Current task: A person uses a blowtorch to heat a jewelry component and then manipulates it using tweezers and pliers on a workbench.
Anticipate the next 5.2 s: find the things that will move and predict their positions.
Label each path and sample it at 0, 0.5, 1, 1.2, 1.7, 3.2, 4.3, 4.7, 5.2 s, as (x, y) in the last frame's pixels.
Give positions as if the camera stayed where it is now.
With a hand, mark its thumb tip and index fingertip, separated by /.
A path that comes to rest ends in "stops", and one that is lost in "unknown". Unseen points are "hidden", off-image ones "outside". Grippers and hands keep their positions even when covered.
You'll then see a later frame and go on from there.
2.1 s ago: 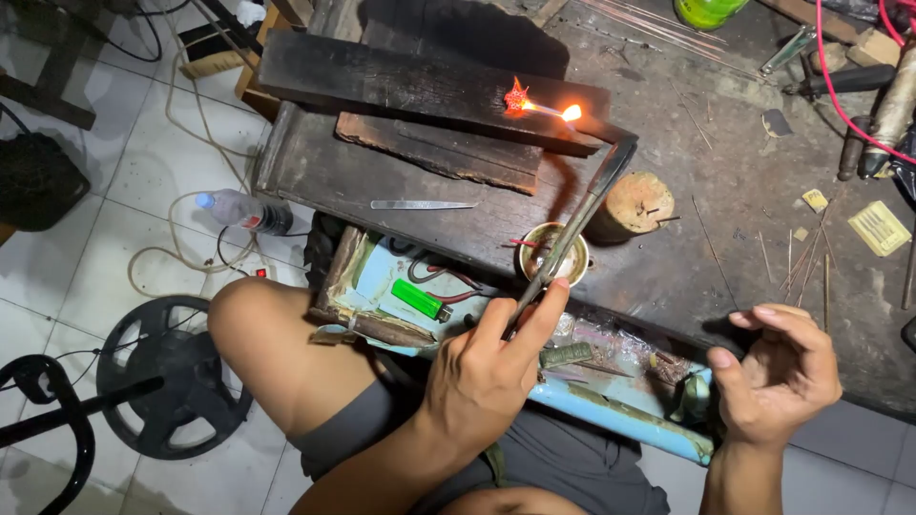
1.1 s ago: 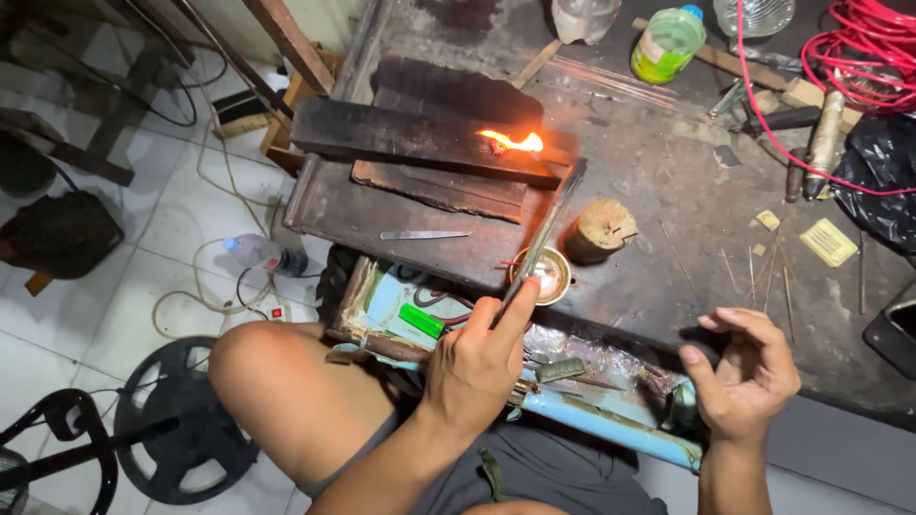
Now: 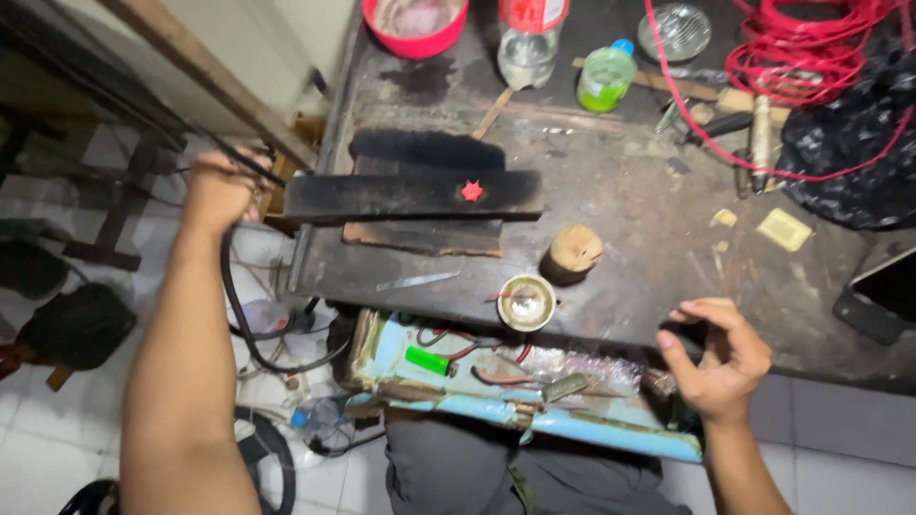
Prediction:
small metal jewelry piece: (471, 190) (471, 190) (471, 190) (471, 190) (467, 188) (550, 270) (568, 241) (567, 229) (550, 204)
steel tweezers: (419, 280) (419, 280) (423, 273) (427, 209) (438, 186) (510, 275) (525, 244) (522, 239) (513, 214)
left hand: (250, 179)/(269, 166) (249, 224)/(248, 207) (404, 273)/(405, 278) (401, 221)/(417, 208) (421, 182)/(421, 182) (465, 272)/(480, 266) (499, 248)/(504, 246) (509, 236)/(512, 256) (499, 215)/(503, 234)

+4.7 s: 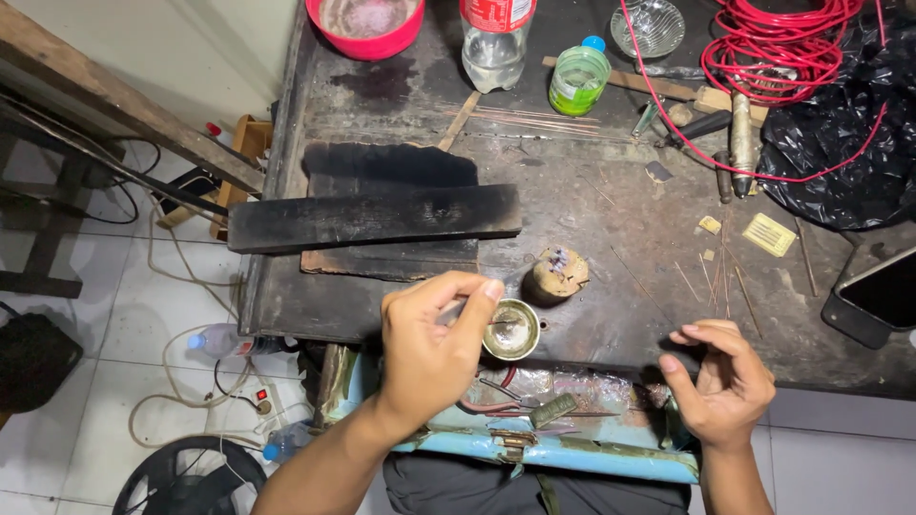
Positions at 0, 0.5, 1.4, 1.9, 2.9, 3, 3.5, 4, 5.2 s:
small metal jewelry piece: (555, 260) (533, 230) (370, 19) (366, 16) hidden hidden (493, 223) (550, 364) hidden
steel tweezers: (508, 283) (495, 250) hidden hidden hidden hidden (455, 248) (502, 382) (363, 316)
light blue workbench drawer: (512, 406) (512, 406) (512, 406) (512, 406) (512, 406) (512, 406) (519, 413) (515, 447) (513, 443)
left hand: (494, 284)/(498, 305) (480, 255)/(486, 274) (347, 34)/(335, 9) (349, 31)/(333, 10) outside (340, 38)/(322, 20) (429, 258)/(422, 279) (458, 374)/(479, 385) (355, 328)/(366, 313)
right hand: (666, 352)/(688, 334) (669, 356)/(692, 338) (664, 353)/(684, 331) (664, 355)/(681, 334) (660, 360)/(675, 345) (647, 384)/(655, 376) (543, 473)/(550, 449) outside (512, 455)/(514, 446)

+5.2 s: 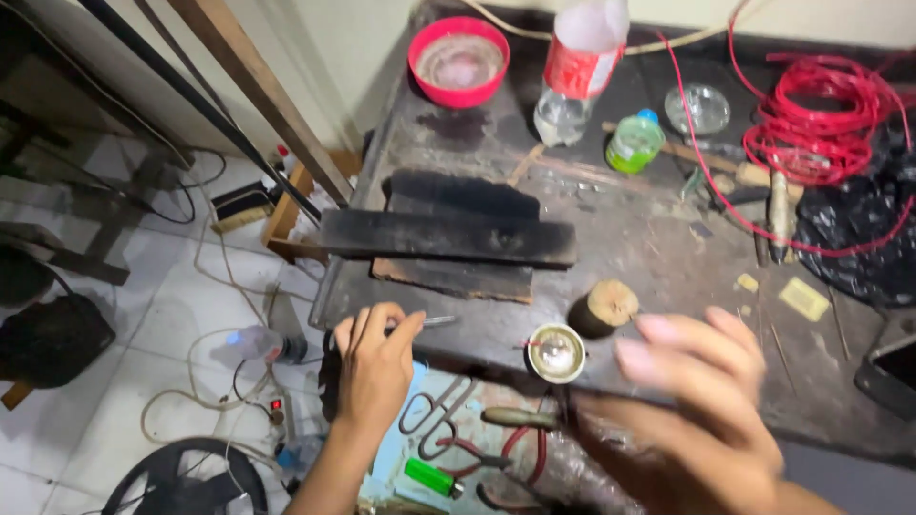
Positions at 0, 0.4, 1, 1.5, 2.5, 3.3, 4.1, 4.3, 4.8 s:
small metal jewelry piece: hidden (665, 321) (663, 320) (665, 302) (666, 323) (654, 327) stops
long metal scissors: (444, 411) (444, 411) (441, 412) (497, 430) (617, 406) (607, 405) stops
left hand: (412, 332)/(424, 320) (470, 435)/(463, 426) (429, 444)/(416, 427) (488, 491)/(488, 473) (607, 461)/(607, 453) (595, 456)/(595, 454) (590, 454)/(591, 450) (590, 452)/(588, 453) (591, 449)/(578, 462)
right hand: (588, 423)/(592, 412) (656, 330)/(679, 312) (658, 340)/(681, 310) (662, 326)/(680, 293) (675, 331)/(680, 315) (662, 335)/(667, 321) stops

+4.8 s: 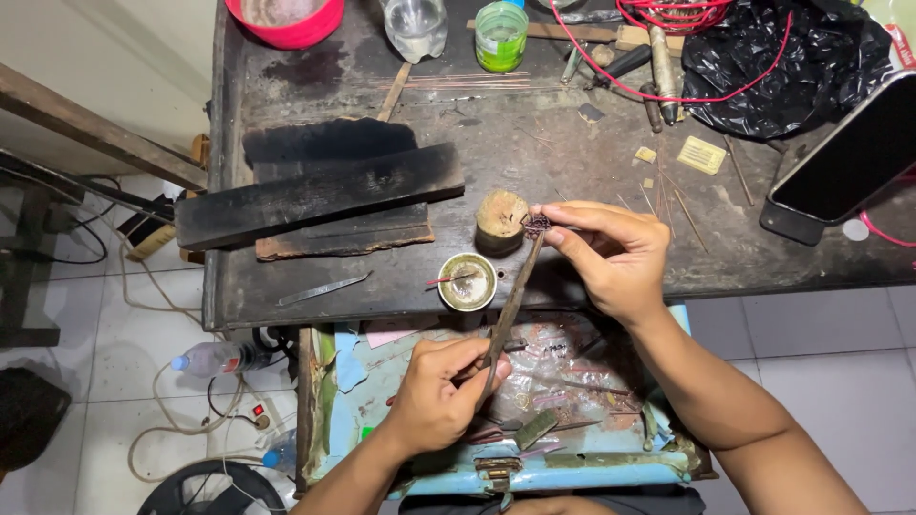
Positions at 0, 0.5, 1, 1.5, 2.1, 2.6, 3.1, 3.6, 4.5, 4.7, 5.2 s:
small metal jewelry piece: (537, 225) (535, 225) (534, 224) (540, 222) (546, 219) (539, 229) (533, 232) (530, 234) (529, 232) (531, 233) (564, 316)
long metal scissors: (511, 310) (511, 311) (510, 310) (507, 316) (508, 337) (520, 326) (517, 321) (512, 322) (511, 319) (513, 322) (531, 400)
left hand: (506, 362)/(498, 378) (506, 365)/(507, 366) (509, 364)/(510, 373) (506, 382)/(507, 372) (527, 370)/(524, 348) (525, 375)/(518, 374) (522, 375)/(526, 355) (518, 373)/(521, 357) (514, 369)/(518, 359) (512, 371)/(518, 363) (525, 445)/(524, 447)
right hand: (547, 229)/(547, 214) (546, 228)/(545, 214) (545, 229)/(544, 216) (551, 230)/(553, 214) (554, 236)/(557, 213) (555, 235)/(554, 227) (548, 238)/(552, 236) (543, 240)/(551, 239) (544, 238)/(553, 237) (546, 238)/(554, 238) (584, 317)/(572, 312)

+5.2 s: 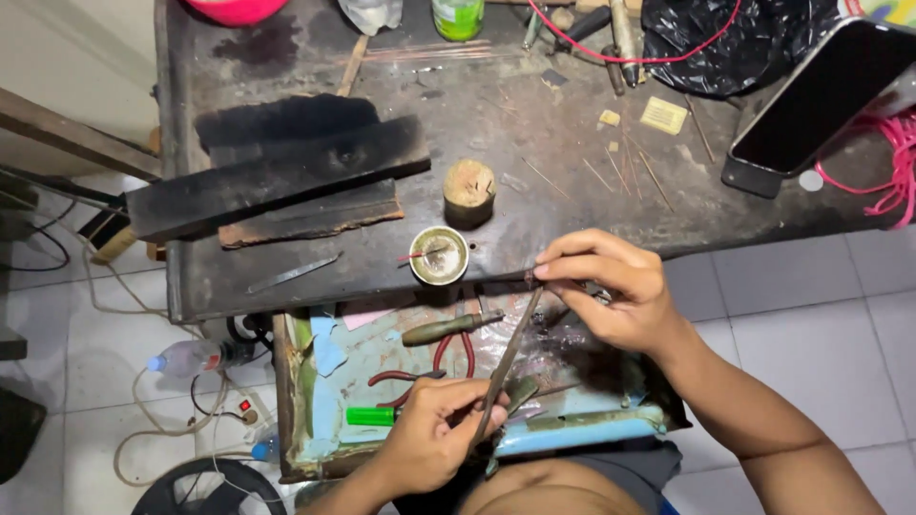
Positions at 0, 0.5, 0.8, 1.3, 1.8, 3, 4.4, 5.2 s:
small metal jewelry piece: (534, 278) (539, 296) (530, 273) (511, 236) (487, 161) (503, 213) (492, 228) (495, 236)
long metal scissors: (505, 362) (497, 382) (484, 389) (348, 346) (333, 351) stops
red-handled cutting pliers: (409, 379) (409, 379) (409, 379) (409, 379) (402, 381) (448, 246) (428, 266) (425, 281)
left hand: (504, 407)/(504, 410) (493, 435)/(490, 434) (457, 434)/(446, 427) (351, 374)/(336, 365) (415, 397)/(409, 373) (478, 257)/(501, 238) (466, 261)/(487, 259) (470, 279)/(490, 294)
right hand: (553, 278)/(541, 273) (552, 304)/(552, 273) (546, 278)/(548, 247) (523, 240)/(523, 208) (493, 170)/(506, 147) (507, 228)/(524, 210) (486, 243)/(507, 235) (501, 244)/(507, 237)

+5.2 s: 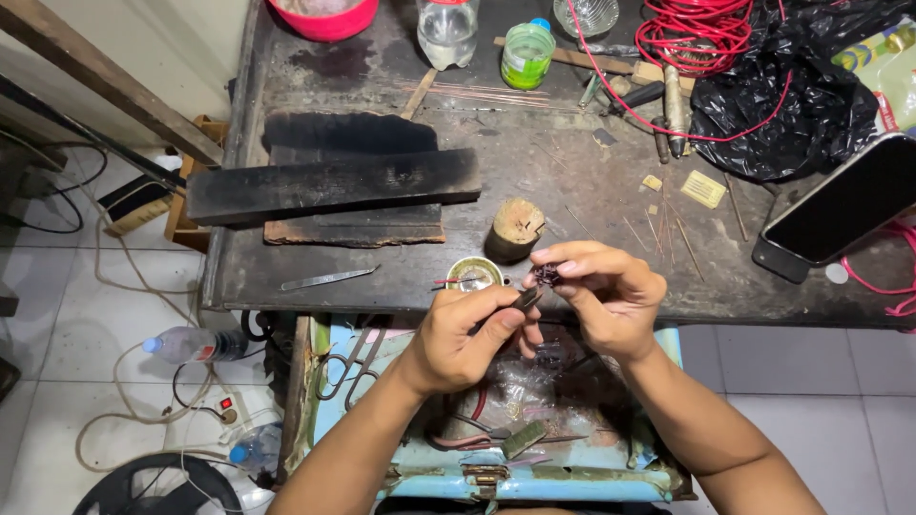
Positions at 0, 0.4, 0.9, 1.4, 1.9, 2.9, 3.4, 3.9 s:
small metal jewelry piece: (547, 275) (531, 288) (535, 286) (534, 286) (550, 265) (530, 292) stops
left hand: (521, 312)/(536, 330) (518, 313)/(526, 337) (520, 313)/(524, 339) (520, 313)/(517, 341) (516, 308)/(525, 334) (525, 323)/(525, 341) (523, 318)/(521, 344) (520, 325)/(522, 348)
right hand: (551, 284)/(558, 278) (542, 287)/(531, 273) (547, 281)/(536, 272) (549, 283)/(537, 275) (563, 272)/(557, 257) (541, 292)/(533, 278) (538, 294)/(531, 283) (540, 299)/(533, 286)

